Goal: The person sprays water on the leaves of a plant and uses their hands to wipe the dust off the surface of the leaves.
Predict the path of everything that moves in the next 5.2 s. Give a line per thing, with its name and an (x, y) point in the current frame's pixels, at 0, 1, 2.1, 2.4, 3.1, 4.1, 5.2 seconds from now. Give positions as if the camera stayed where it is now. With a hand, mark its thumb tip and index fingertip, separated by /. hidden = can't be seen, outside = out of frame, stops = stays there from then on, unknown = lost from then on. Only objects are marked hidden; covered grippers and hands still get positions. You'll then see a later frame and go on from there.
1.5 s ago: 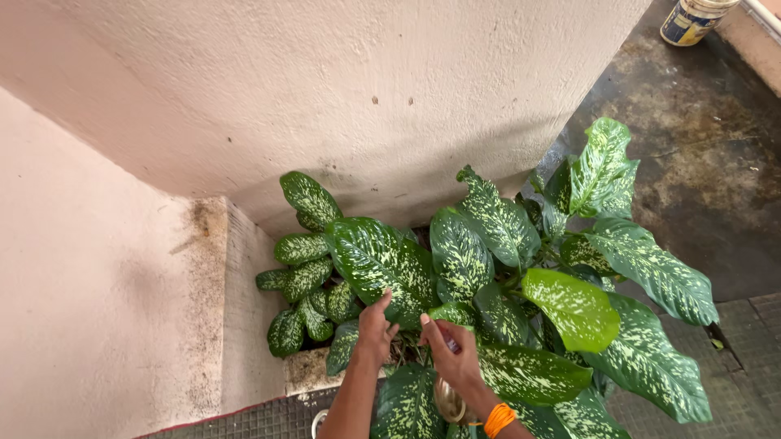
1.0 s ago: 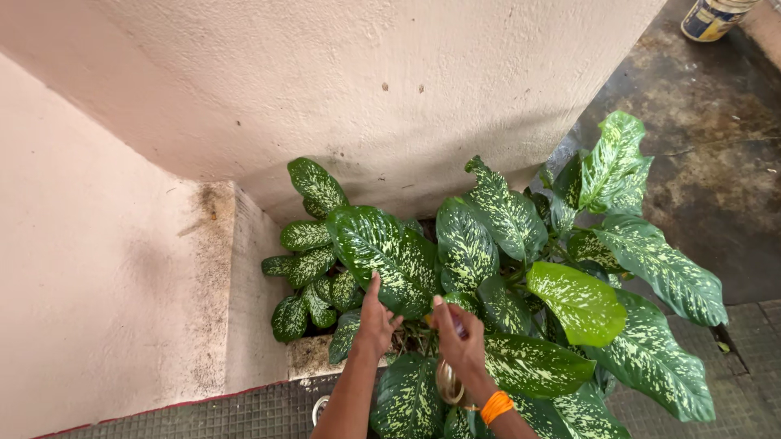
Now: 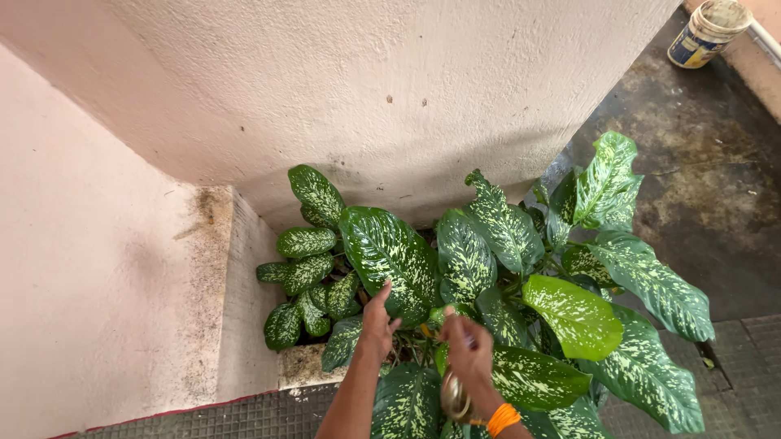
clear amber spray bottle: (456, 389) (476, 377) (444, 413) (455, 385) (438, 412) (440, 411) (448, 414)
left hand: (389, 282)/(383, 292) (386, 288)/(381, 300) (389, 304)/(392, 313) (388, 306)/(390, 315) (392, 305)/(395, 314) (389, 299)/(380, 308) (395, 309)/(398, 319)
right hand: (451, 312)/(444, 334) (477, 298)/(466, 325) (426, 340)/(425, 366) (452, 311)/(444, 318) (423, 344)/(419, 366) (425, 345)/(422, 364) (447, 346)/(437, 367)

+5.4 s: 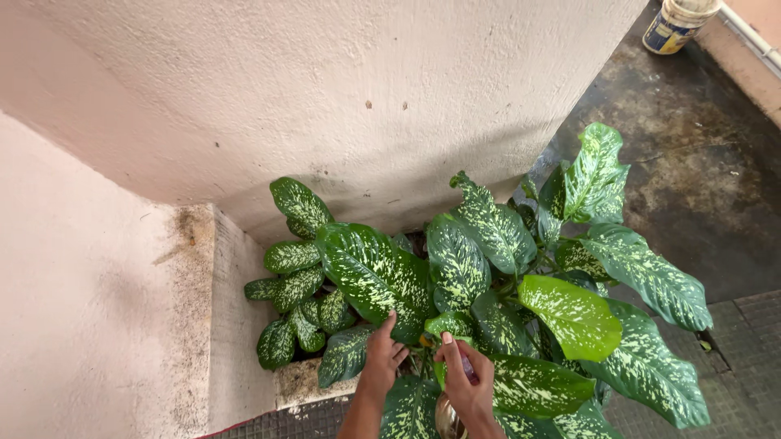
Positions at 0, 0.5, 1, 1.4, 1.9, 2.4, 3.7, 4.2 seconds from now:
clear amber spray bottle: (450, 411) (449, 398) (471, 404) (474, 398) (432, 343) (452, 368) (428, 408) (437, 420)
left hand: (393, 314)/(394, 323) (398, 324)/(402, 335) (442, 276)/(407, 261) (445, 259)/(436, 249) (436, 270)/(435, 264) (414, 308)/(413, 303) (376, 270)/(384, 271) (406, 302)/(402, 303)
right hand: (449, 338)/(439, 360) (448, 327)/(434, 341) (478, 331)/(462, 339) (490, 320)/(471, 332) (436, 263)/(428, 270) (441, 282)/(432, 309) (417, 323)/(410, 346) (434, 331)/(428, 363)

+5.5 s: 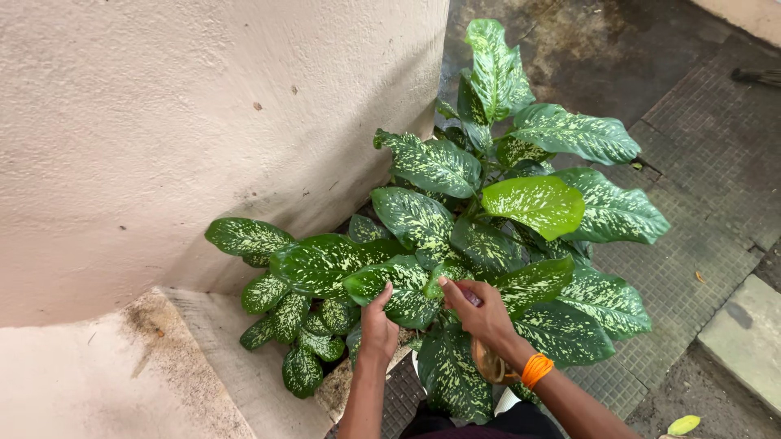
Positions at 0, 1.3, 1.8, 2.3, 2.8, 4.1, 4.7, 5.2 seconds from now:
clear amber spray bottle: (491, 355) (485, 372) (499, 381) (492, 369) (486, 360) (501, 318) (506, 300) (539, 256)
left hand: (388, 283)/(392, 273) (362, 268)/(374, 267) (365, 265)/(369, 267) (358, 265)/(360, 272) (382, 281)/(379, 280) (405, 205)/(374, 190) (422, 213)/(401, 203) (457, 218)/(452, 198)
right hand: (445, 282)/(448, 305) (428, 310)/(442, 327) (442, 314)/(461, 337) (441, 305)/(443, 307) (428, 299)/(435, 315) (464, 249)/(464, 270) (468, 231)/(460, 249) (494, 187)/(488, 218)

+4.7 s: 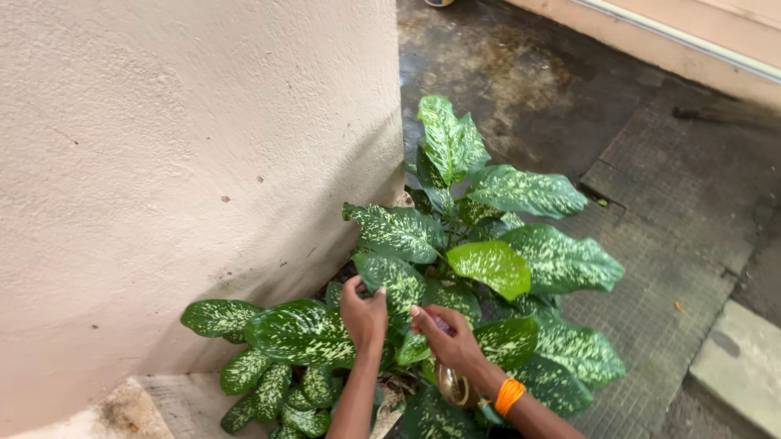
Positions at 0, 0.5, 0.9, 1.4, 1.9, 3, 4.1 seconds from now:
clear amber spray bottle: (454, 379) (483, 336) (502, 325) (514, 316) (522, 320) (539, 319) (552, 334)
left hand: (381, 289)/(362, 279) (412, 296)/(407, 276) (438, 277)/(442, 277) (431, 268)/(428, 268) (426, 270)/(430, 269) (408, 278)/(406, 276) (414, 286)/(424, 305)
right hand: (416, 312)/(414, 326) (439, 270)/(438, 297) (451, 263)/(451, 291) (461, 261)/(465, 286) (468, 255)/(473, 283) (475, 274)/(491, 299) (474, 298)/(494, 320)

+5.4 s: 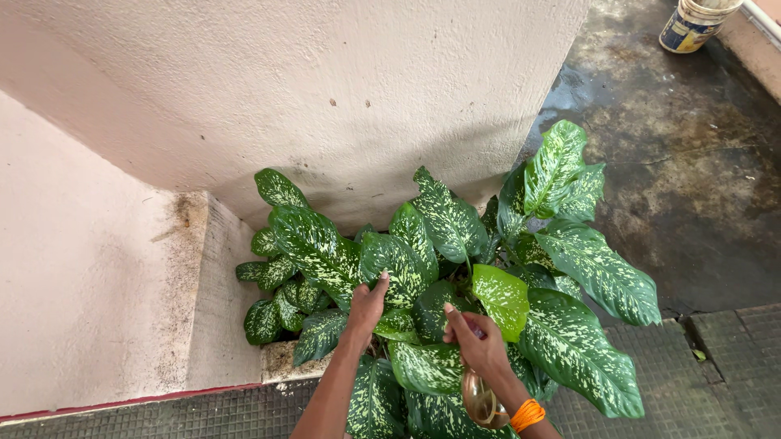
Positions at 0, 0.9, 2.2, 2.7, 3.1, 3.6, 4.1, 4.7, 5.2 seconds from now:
clear amber spray bottle: (483, 391) (482, 398) (500, 409) (473, 402) (411, 424) (404, 433) (475, 418) (528, 390) (527, 383)
left hand: (384, 273)/(376, 294) (398, 298)/(383, 302) (404, 351)/(391, 385) (375, 363)/(373, 358) (358, 349)/(369, 344) (351, 346)/(359, 345) (411, 311)/(413, 317) (402, 308)/(372, 314) (425, 306)/(418, 298)
right hand: (450, 309)/(449, 335) (437, 319)/(442, 350) (480, 322)/(471, 343) (448, 322)/(441, 339) (378, 347)/(382, 361) (402, 348)/(395, 360) (472, 335)/(461, 349) (492, 317)/(484, 331) (480, 314)/(477, 322)

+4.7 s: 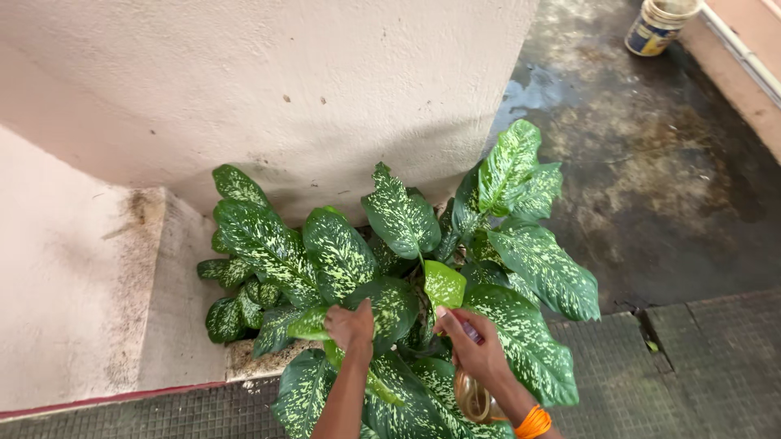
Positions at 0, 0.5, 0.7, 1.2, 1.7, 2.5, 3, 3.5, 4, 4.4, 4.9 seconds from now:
clear amber spray bottle: (475, 389) (476, 382) (470, 380) (454, 379) (458, 378) (465, 389) (466, 395) (464, 387) (467, 386) (471, 391) (467, 400)
left hand: (367, 304)/(337, 310) (385, 302)/(380, 294) (386, 302)/(375, 290) (352, 283)/(367, 279) (347, 282)/(365, 278) (362, 289)/(365, 290) (357, 290)/(368, 293) (372, 298)/(366, 301) (377, 301)/(367, 305) (379, 306)/(370, 304) (358, 303)/(366, 306)
right hand: (443, 314)/(437, 329) (432, 311)/(432, 319) (426, 312)/(422, 327) (400, 308)/(406, 333) (413, 303)/(416, 330) (416, 318)/(418, 343) (416, 322)/(425, 350) (425, 309)/(429, 338) (438, 308)/(436, 332) (433, 317)/(432, 332) (419, 333)/(424, 357)

